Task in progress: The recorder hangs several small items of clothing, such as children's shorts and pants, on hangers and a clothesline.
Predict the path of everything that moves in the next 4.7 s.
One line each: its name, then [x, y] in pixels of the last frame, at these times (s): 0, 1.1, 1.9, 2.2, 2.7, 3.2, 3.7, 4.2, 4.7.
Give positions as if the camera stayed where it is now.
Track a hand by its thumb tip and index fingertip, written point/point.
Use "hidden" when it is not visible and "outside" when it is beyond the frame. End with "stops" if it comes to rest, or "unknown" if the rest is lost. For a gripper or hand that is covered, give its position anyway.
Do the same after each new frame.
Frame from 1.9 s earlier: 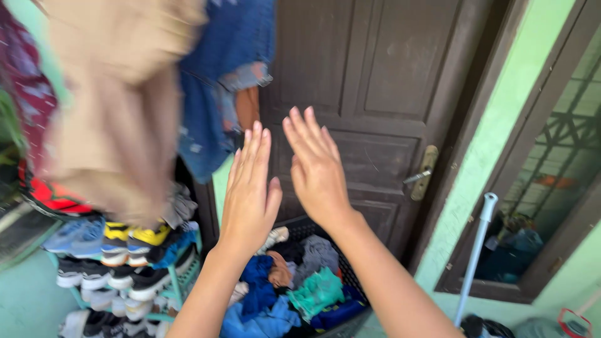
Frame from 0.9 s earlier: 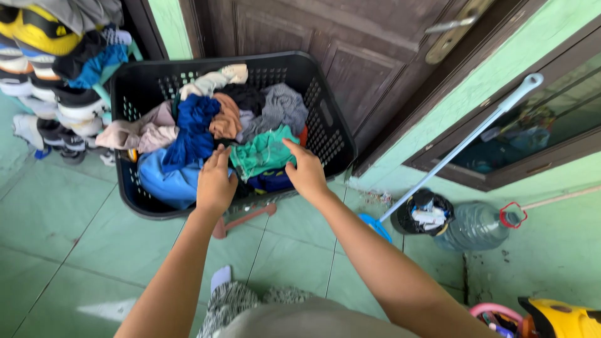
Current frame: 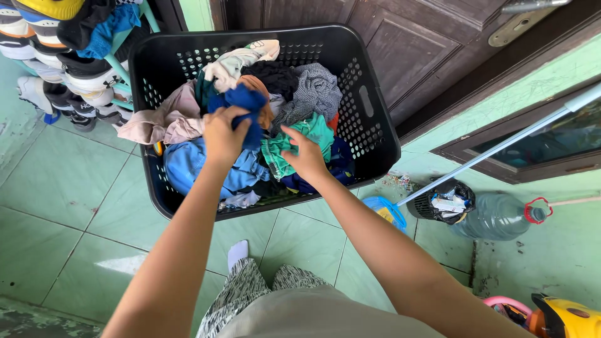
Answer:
royal blue children's shorts with cartoon print: [242, 109] [252, 127] [259, 130] [253, 141] [240, 170] [232, 151] [132, 157] outside outside
left hand: [247, 121]/[244, 113] [195, 97]/[201, 103] [259, 116]/[246, 99] [239, 123]/[234, 108] [240, 141]/[241, 112] [196, 114]/[194, 107] [104, 83]/[93, 55] outside unknown
right hand: [281, 154]/[282, 125] [302, 128]/[311, 117] [286, 103]/[269, 110] [275, 131]/[275, 115] [247, 117]/[248, 104] [260, 72]/[261, 64] [219, 50]/[227, 31] outside outside

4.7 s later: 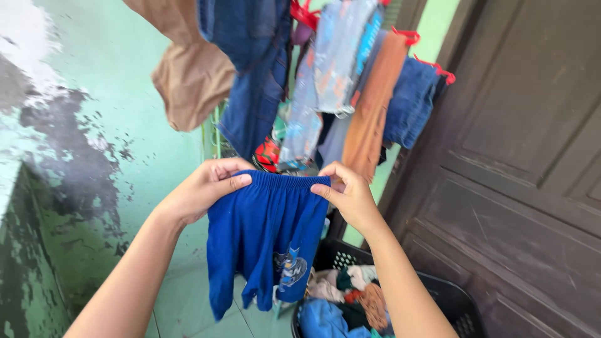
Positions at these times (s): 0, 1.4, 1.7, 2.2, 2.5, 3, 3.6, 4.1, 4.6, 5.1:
royal blue children's shorts with cartoon print: [265, 235] [197, 87] [212, 77] [225, 102] [252, 101] [269, 123] [260, 124] [224, 108] [268, 135] [272, 140]
red multi-arm clothes hanger: [319, 19] outside outside outside outside [280, 5] [285, 4] outside [290, 4] [296, 3]
left hand: [250, 179]/[260, 181] outside outside outside outside [267, 25]/[277, 19] [252, 23]/[257, 12] outside [250, 53]/[252, 47] [253, 58]/[252, 52]
right hand: [313, 189]/[319, 182] outside outside [267, 33]/[278, 18] [283, 34]/[296, 16] [273, 36]/[281, 15] [277, 41]/[288, 23] [274, 49]/[286, 34] [298, 72]/[279, 17] [304, 74]/[280, 26]

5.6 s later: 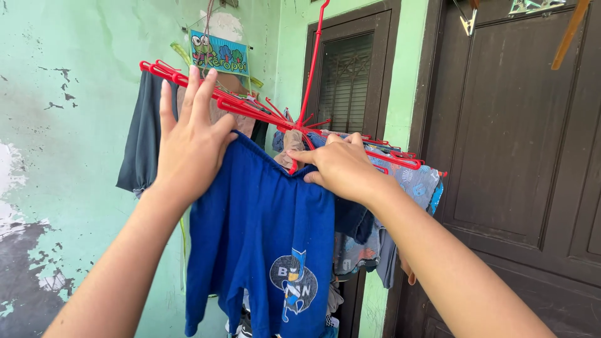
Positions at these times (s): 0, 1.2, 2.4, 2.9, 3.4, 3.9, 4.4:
royal blue children's shorts with cartoon print: [263, 239] [329, 238] [320, 260] [323, 255] [342, 243] [343, 248] [385, 254]
left hand: [235, 135]/[227, 129] [302, 156]/[306, 153] [303, 169]/[307, 160] [309, 176]/[318, 156] [276, 137]/[283, 120] [256, 111]/[255, 104] [314, 143]/[330, 126]
right hand: [307, 185]/[289, 157] [356, 157]/[362, 146] [326, 176]/[320, 167] [334, 165]/[334, 160] [342, 171]/[342, 164] [345, 176]/[346, 167] [386, 170]/[381, 156]

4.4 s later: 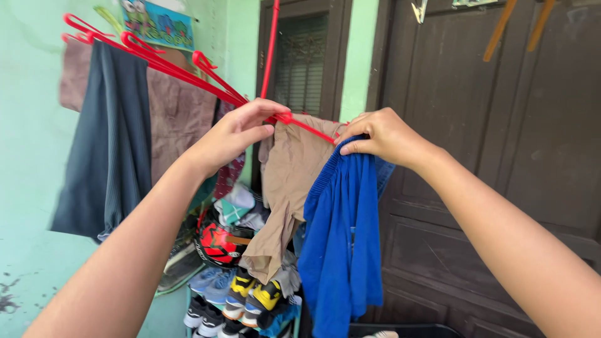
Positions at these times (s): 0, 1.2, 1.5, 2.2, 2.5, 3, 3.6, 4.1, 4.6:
royal blue children's shorts with cartoon print: [343, 235] [336, 219] [322, 224] [332, 221] [314, 229] [322, 211] [338, 222] [331, 206] [331, 203]
left hand: [272, 129]/[287, 111] [309, 148]/[324, 136] [321, 156]/[319, 150] [308, 145]/[322, 131] [313, 146]/[312, 142] [291, 135]/[298, 121] [317, 132]/[325, 118] [315, 140]/[319, 127] [312, 135]/[317, 124]
right hand: [343, 155]/[338, 142] [332, 151]/[337, 135] [328, 155]/[352, 139] [322, 156]/[336, 129] [327, 166]/[342, 158] [330, 156]/[340, 155] [333, 134]/[342, 126] [348, 156]/[358, 145] [329, 146]/[337, 141]

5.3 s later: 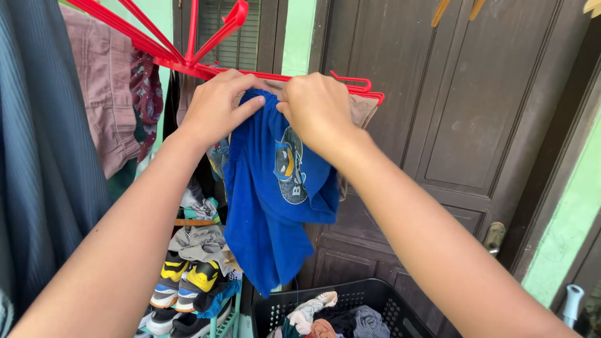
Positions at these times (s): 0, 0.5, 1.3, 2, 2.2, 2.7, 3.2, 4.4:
royal blue children's shorts with cartoon print: [274, 183] [266, 179] [258, 184] [271, 174] [280, 177] [276, 175] [280, 172] [277, 156]
left hand: [262, 103]/[262, 88] [248, 94]/[251, 82] [256, 101]/[256, 92] [242, 93]/[246, 81] [247, 97]/[253, 84] [242, 86]/[245, 76] [248, 89]/[249, 79] [296, 130]/[295, 87]
right hand: [282, 109]/[295, 108] [300, 126]/[317, 121] [288, 122]/[299, 112] [324, 137]/[332, 118] [339, 142]/[335, 110] [339, 143]/[329, 118] [345, 127]/[338, 112] [348, 115]/[349, 82]

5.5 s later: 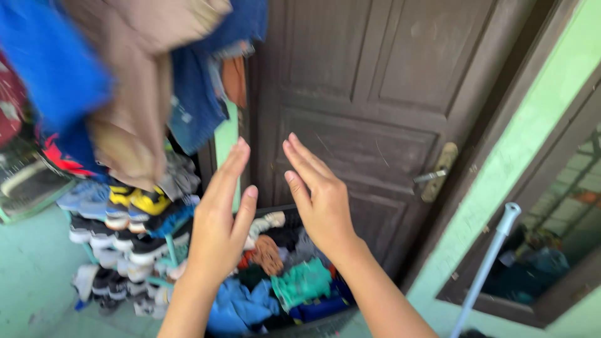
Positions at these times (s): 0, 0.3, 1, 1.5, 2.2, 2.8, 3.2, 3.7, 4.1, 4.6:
light blue garment: [239, 305] [239, 305] [239, 305] [234, 324] [284, 291] [293, 283] [291, 279] [290, 309] [306, 323] [318, 321]
left hand: [253, 188]/[244, 147] [301, 250]/[294, 218] [273, 323]/[268, 295] [261, 337]/[256, 321] [243, 277]/[239, 271] [234, 271]/[235, 267] [226, 260]/[226, 255] [251, 299]/[247, 301] [286, 320]/[289, 305] [252, 309]/[246, 307]
right hand: [288, 173]/[287, 143] [316, 232]/[313, 206] [328, 310]/[323, 291] [303, 321]/[299, 296] [300, 286]/[296, 272] [343, 246]/[336, 239] [357, 234]/[349, 236] [321, 279]/[309, 269] [292, 324]/[296, 307] [317, 331]/[308, 315]

